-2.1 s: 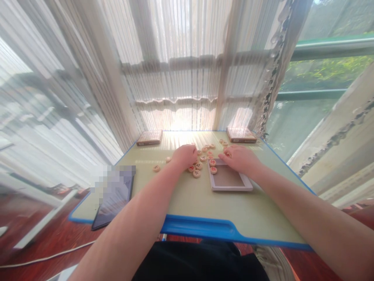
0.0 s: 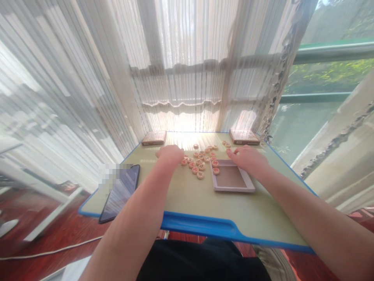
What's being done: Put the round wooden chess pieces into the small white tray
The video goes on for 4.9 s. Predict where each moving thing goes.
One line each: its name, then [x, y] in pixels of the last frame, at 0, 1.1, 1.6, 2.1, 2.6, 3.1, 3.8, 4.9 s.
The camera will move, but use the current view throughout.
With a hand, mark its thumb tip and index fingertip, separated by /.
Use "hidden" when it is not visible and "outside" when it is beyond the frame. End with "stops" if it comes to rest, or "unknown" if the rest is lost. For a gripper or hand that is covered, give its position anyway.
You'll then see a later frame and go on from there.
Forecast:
round wooden chess piece: hidden hidden hidden hidden [189, 151] [187, 153] [195, 149] [215, 156]
left hand: [182, 150]/[175, 151] [187, 158]/[189, 156] [183, 161]/[187, 157] [184, 158]/[187, 154] [184, 156]/[189, 153] [181, 159]/[186, 155] [192, 154]/[195, 152] [216, 158]/[216, 154]
right hand: [228, 151]/[234, 155] [226, 154]/[231, 156] [226, 153]/[231, 158] [225, 154]/[231, 157] [225, 155]/[230, 156] [225, 156]/[230, 155] [225, 155]/[230, 155] [216, 164]/[219, 166]

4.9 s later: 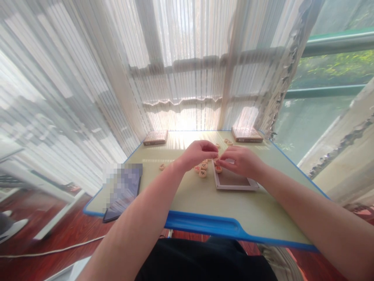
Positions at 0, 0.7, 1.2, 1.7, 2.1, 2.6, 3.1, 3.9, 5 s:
left hand: [218, 156]/[218, 152] [220, 156]/[219, 151] [219, 156]/[219, 144] [221, 160]/[222, 150] [220, 161]/[223, 151] [221, 161]/[224, 152] [194, 157]/[195, 156] [192, 156]/[196, 152] [200, 151]/[202, 153]
right hand: [218, 162]/[221, 164] [221, 159]/[220, 157] [220, 159]/[220, 157] [220, 160]/[220, 158] [220, 161]/[221, 159] [220, 162]/[220, 159] [220, 161]/[220, 157] [220, 162]/[220, 158] [218, 164]/[219, 161]

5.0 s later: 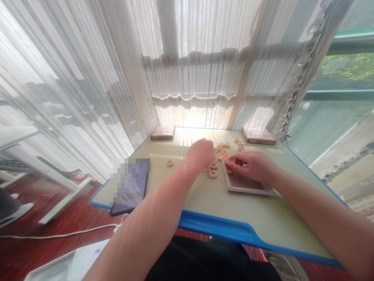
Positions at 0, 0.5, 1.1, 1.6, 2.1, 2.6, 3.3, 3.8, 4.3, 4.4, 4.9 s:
left hand: [210, 149]/[211, 152] [213, 150]/[213, 154] [215, 152]/[211, 154] [216, 153]/[210, 157] [213, 144]/[212, 148] [207, 149]/[214, 144] [205, 148]/[207, 146] [216, 146]/[214, 145] [214, 146]/[207, 151] stops
right hand: [229, 164]/[229, 161] [229, 164]/[230, 162] [231, 161]/[231, 157] [232, 161]/[232, 158] [232, 161]/[232, 158] [232, 160]/[233, 157] [233, 159]/[233, 157] [233, 158]/[233, 156] [231, 164]/[230, 161] [231, 166]/[229, 163] [232, 171]/[234, 169]

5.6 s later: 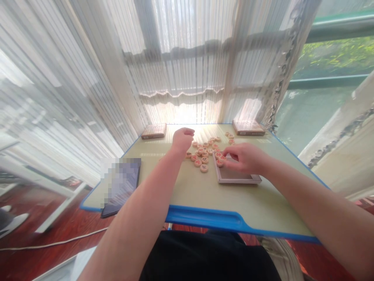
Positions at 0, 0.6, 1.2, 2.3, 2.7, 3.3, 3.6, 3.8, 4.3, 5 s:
round wooden chess piece: [221, 156] [229, 146] [235, 136] [226, 142] [237, 131] [237, 138] [237, 144] [236, 143] hidden hidden
round wooden chess piece: hidden hidden hidden hidden hidden hidden hidden hidden [208, 156] [222, 146]
left hand: [192, 140]/[195, 132] [195, 135]/[196, 132] [204, 133]/[204, 135] [203, 152]/[201, 152] [202, 152]/[199, 151] [202, 152]/[200, 153] [204, 153]/[200, 155] [205, 153]/[201, 155] [213, 152]/[206, 152] [223, 146]/[223, 146]
right hand: [224, 162]/[225, 160] [228, 149]/[231, 149] [235, 137]/[236, 136] [226, 146]/[229, 143] [239, 133]/[240, 133] [238, 137]/[241, 139] [235, 143]/[241, 144] [233, 142]/[238, 144] [231, 141]/[235, 143] [222, 151]/[222, 148]

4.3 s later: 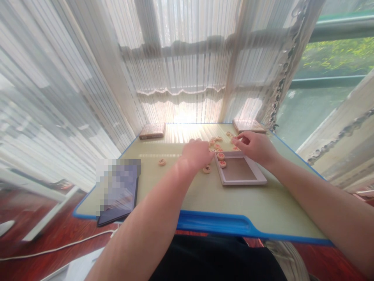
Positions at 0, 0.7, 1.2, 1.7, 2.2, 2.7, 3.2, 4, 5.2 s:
round wooden chess piece: [210, 156] [226, 146] [235, 148] [237, 149] [236, 148] hidden hidden hidden hidden
round wooden chess piece: hidden hidden hidden hidden [245, 146] [229, 150] [226, 167] [224, 163] [224, 162]
left hand: [216, 152]/[208, 152] [226, 146]/[226, 146] [213, 138]/[213, 141] [212, 138]/[214, 140] [213, 137]/[214, 139] [214, 137]/[214, 140] [214, 140]/[216, 142] [217, 144]/[219, 147] [219, 146]/[219, 152]
right hand: [234, 141]/[237, 142] [226, 151]/[225, 148] [237, 147]/[241, 150] [242, 145]/[242, 148] [246, 147]/[244, 148] [228, 153]/[226, 149] [227, 173]/[227, 171] [224, 167]/[225, 164] [225, 167]/[225, 167]

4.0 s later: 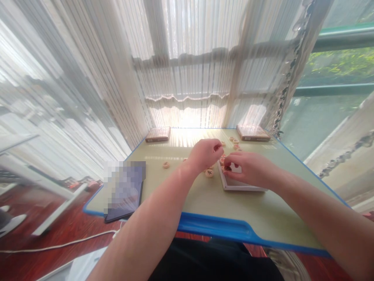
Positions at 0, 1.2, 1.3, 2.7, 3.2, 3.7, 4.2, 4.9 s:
left hand: [220, 149]/[221, 152] [222, 151]/[221, 157] [221, 150]/[220, 156] [221, 152]/[217, 158] stops
right hand: [226, 172]/[227, 169] [227, 172]/[227, 171] [227, 173]/[228, 173] [229, 172]/[226, 167] [238, 175]/[230, 169] [237, 175]/[234, 173] [231, 170]/[230, 166] [231, 166]/[228, 168]

